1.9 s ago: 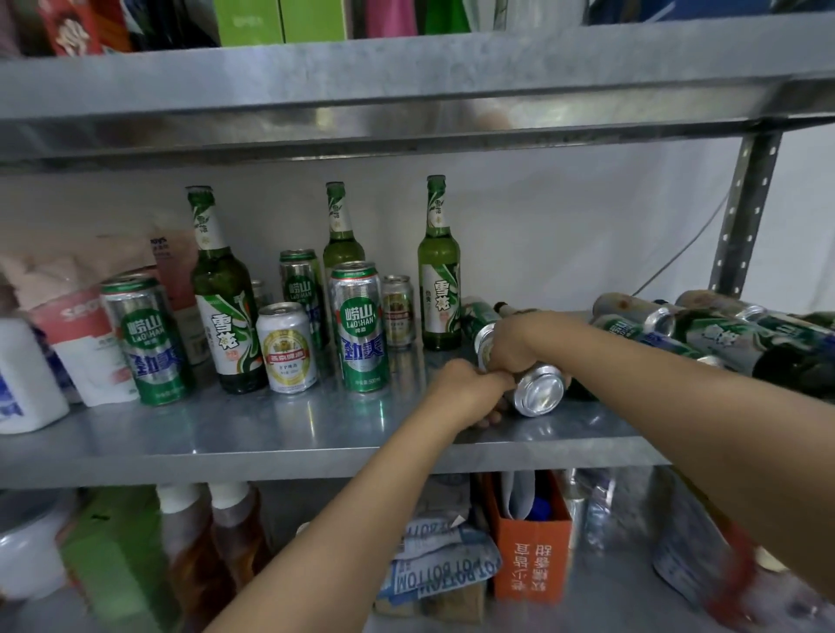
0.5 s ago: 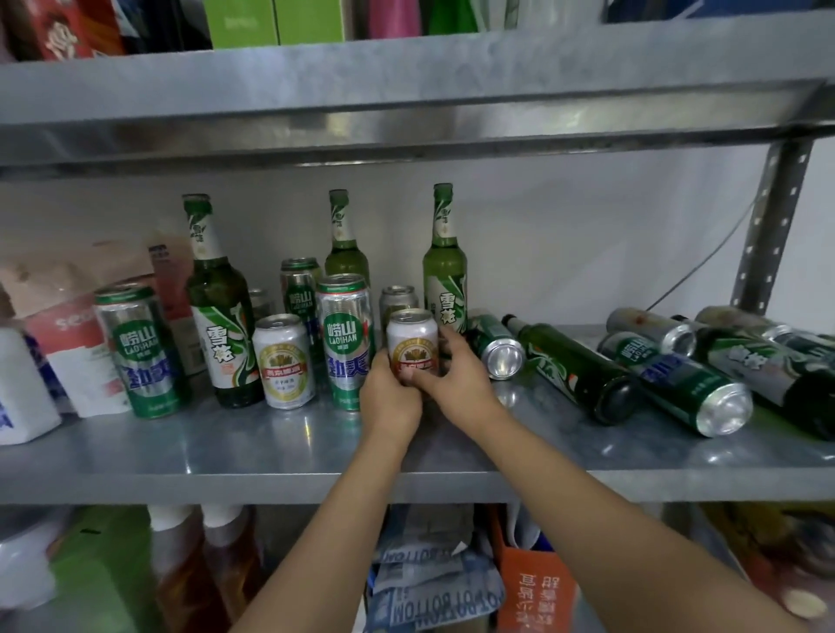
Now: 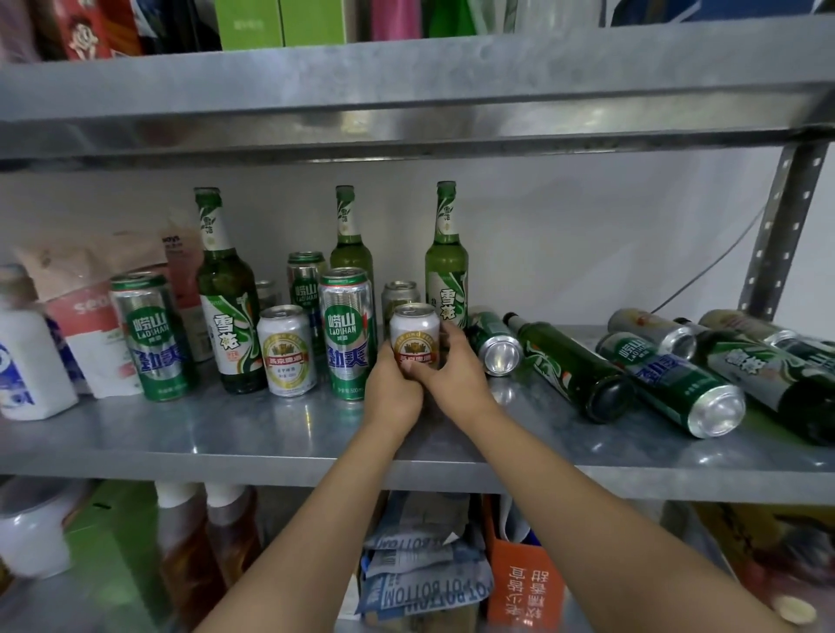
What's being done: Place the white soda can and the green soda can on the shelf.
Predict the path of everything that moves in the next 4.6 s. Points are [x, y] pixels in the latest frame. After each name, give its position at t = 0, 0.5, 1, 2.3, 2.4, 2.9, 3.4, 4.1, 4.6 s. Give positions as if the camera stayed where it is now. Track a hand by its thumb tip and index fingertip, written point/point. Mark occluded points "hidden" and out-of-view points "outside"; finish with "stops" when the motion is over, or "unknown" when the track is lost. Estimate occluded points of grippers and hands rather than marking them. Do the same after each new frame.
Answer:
green glass beer bottle: [570, 367] [570, 367] [567, 365] [577, 305] [583, 303] [586, 300] [557, 286] [540, 271] [545, 271]
left hand: [417, 377]/[412, 347] [535, 407]/[507, 361] [545, 391]/[565, 374] [594, 385]/[566, 347] [592, 389]/[570, 353] [552, 398]/[565, 354] [545, 398]/[552, 342] [541, 386]/[546, 348] [501, 347]/[491, 320]
right hand: [405, 363]/[431, 319] [533, 296]/[546, 270] [543, 360]/[565, 342] [556, 340]/[584, 311] [551, 351]/[583, 316] [544, 368]/[582, 347] [544, 345]/[559, 319] [518, 333]/[540, 305] [558, 325]/[573, 318]

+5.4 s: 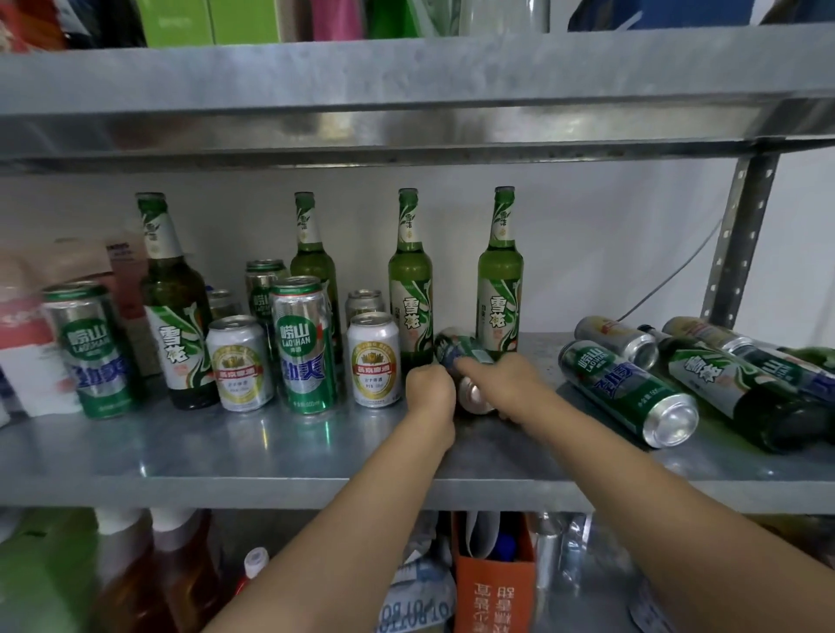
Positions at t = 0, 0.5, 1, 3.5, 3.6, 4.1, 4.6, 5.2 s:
tall green and silver Laoshan can: [466, 369] [472, 345] [479, 354] [447, 353] [446, 355] [525, 325] [520, 307] [508, 314]
left hand: [446, 372]/[457, 371] [483, 360]/[467, 335] [498, 377]/[469, 335] [472, 422]/[440, 368] [473, 427]/[439, 372] [521, 380]/[510, 357] [489, 370]/[475, 338] [486, 370]/[468, 338]
right hand: [456, 357]/[473, 379] [476, 377]/[474, 365] [479, 410]/[485, 362] [478, 327]/[496, 316] [490, 320]/[506, 312] [498, 366]/[529, 349] [496, 334]/[523, 322] [484, 337]/[513, 323]

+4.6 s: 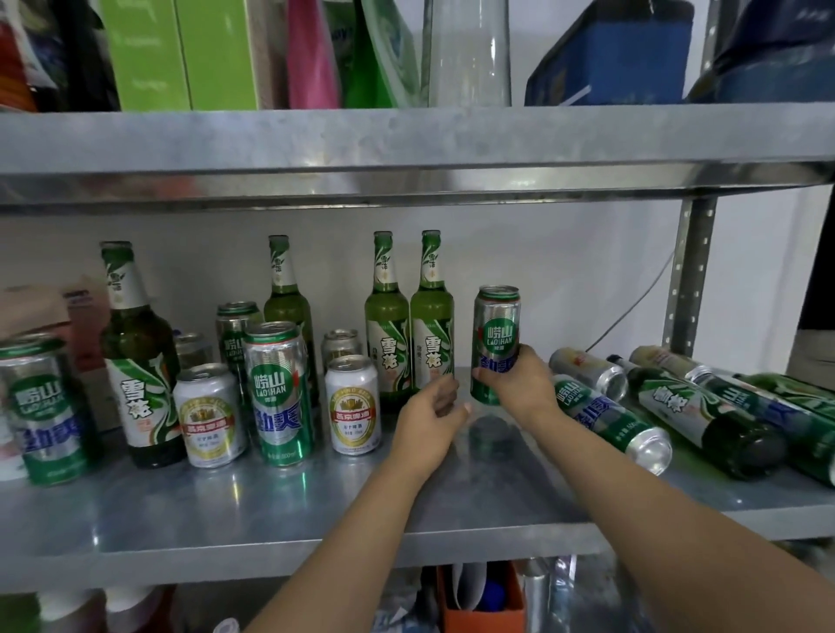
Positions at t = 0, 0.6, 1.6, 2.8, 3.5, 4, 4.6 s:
tall green and silver Laoshan can: [496, 343] [483, 350] [475, 353] stops
tall green and silver Laoshan can: [611, 424] [611, 424] [611, 424] [597, 425] [557, 380] [542, 375] [520, 345]
left hand: [469, 409]/[453, 376] [466, 409]/[446, 376] [468, 413]/[448, 378] [560, 431]/[568, 427] [580, 409]/[553, 376] [547, 395]/[535, 369] [485, 401]/[482, 374]
right hand: [474, 371]/[499, 358] [462, 373]/[489, 358] [455, 378]/[482, 359] [582, 438]/[600, 417] [552, 426]/[562, 390] [528, 411]/[543, 381] [508, 379]/[527, 356]

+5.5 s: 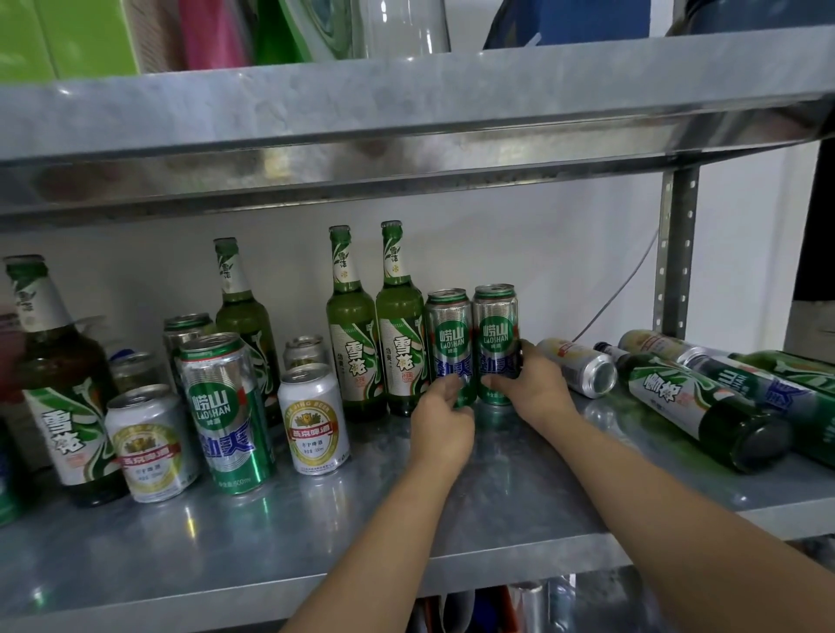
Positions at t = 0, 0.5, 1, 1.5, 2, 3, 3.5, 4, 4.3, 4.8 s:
short white can with gold label: [578, 367] [578, 367] [578, 367] [574, 365] [557, 340] [549, 355] [543, 353] [544, 353] [545, 353] [543, 340]
left hand: [462, 412]/[456, 375] [463, 414]/[457, 376] [461, 414]/[465, 379] [564, 399]/[579, 378] [561, 386]/[544, 368] [537, 403]/[551, 371] [535, 405]/[539, 372] [541, 407]/[549, 375] [471, 423]/[465, 381] [284, 491]/[298, 435]
right hand: [482, 380]/[503, 355] [482, 379]/[505, 354] [479, 381]/[504, 355] [565, 350]/[575, 337] [535, 337]/[566, 315] [531, 380]/[552, 355] [526, 377]/[546, 352] [529, 377]/[551, 350] [530, 355]/[563, 322] [300, 431]/[332, 397]

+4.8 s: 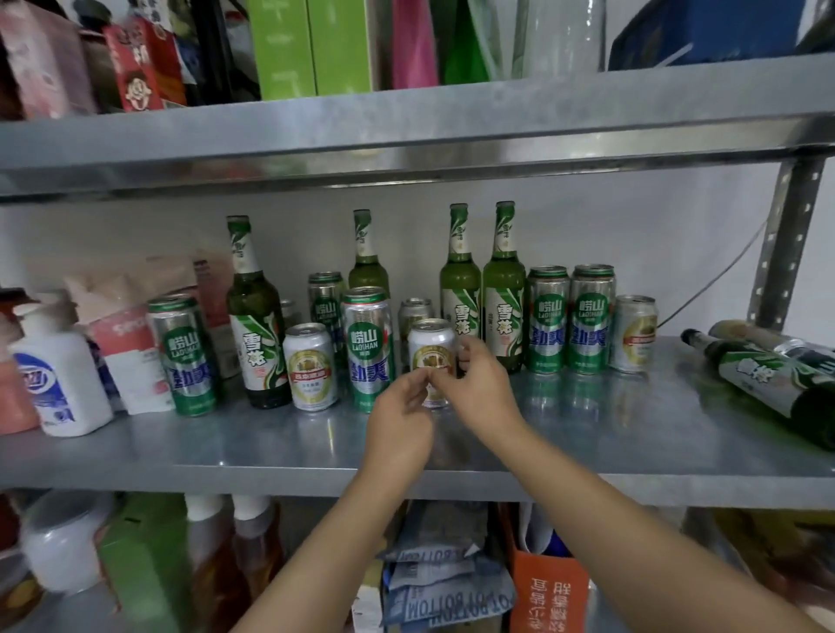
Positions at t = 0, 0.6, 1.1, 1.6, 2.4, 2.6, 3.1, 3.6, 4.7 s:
short white can with gold label: [432, 362] [433, 358] [626, 337] [665, 343] [660, 345] stops
green glass beer bottle: [770, 378] [770, 378] [770, 378] [770, 378] [770, 378] [770, 378] [770, 378] [759, 378] [670, 330]
left hand: [420, 410]/[428, 372] [409, 397]/[410, 372] [623, 355]/[613, 343] [665, 350]/[642, 331] [667, 358]/[639, 331] [659, 356]/[642, 330] [658, 364]/[650, 338] [747, 388]/[769, 387] [726, 365]/[693, 351]
right hand: [430, 369]/[451, 347] [413, 380]/[451, 360] [612, 366]/[625, 351] [655, 363]/[675, 345] [663, 366]/[681, 339] [657, 365]/[680, 339] [698, 368]/[722, 326] [773, 369]/[782, 357] [672, 381]/[689, 333]

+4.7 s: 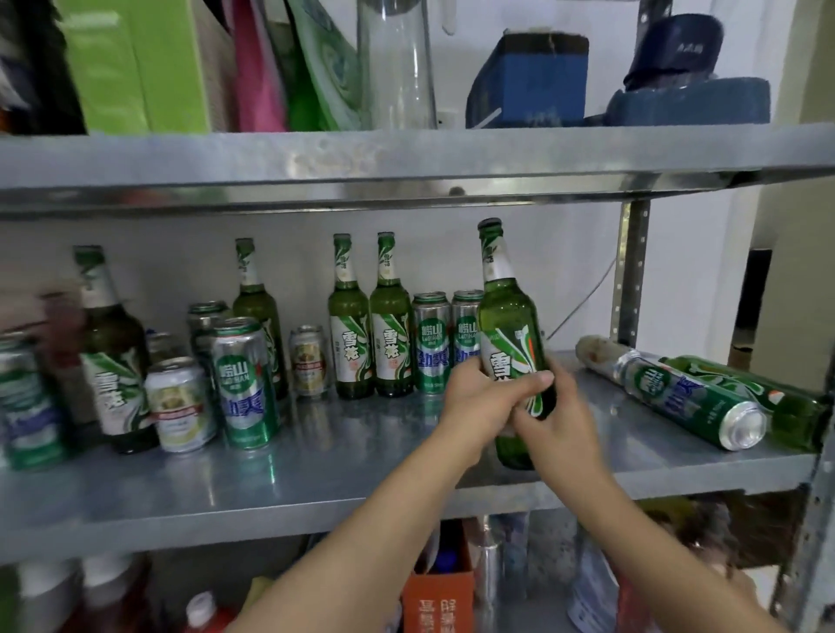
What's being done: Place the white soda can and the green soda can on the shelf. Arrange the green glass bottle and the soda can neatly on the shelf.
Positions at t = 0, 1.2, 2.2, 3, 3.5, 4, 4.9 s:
green glass beer bottle: [511, 350] [342, 342] [344, 338] [337, 333] stops
left hand: [547, 379]/[527, 367] [357, 390]/[336, 363] [343, 391]/[329, 360] [326, 388]/[313, 370] [574, 368]/[594, 350] [619, 361]/[624, 344] [595, 376]/[615, 367]
right hand: [508, 396]/[518, 352] [338, 403]/[349, 369] [343, 404]/[357, 374] [355, 397]/[366, 365] [590, 366]/[584, 341] [606, 317]/[615, 310] [585, 350]/[584, 347]

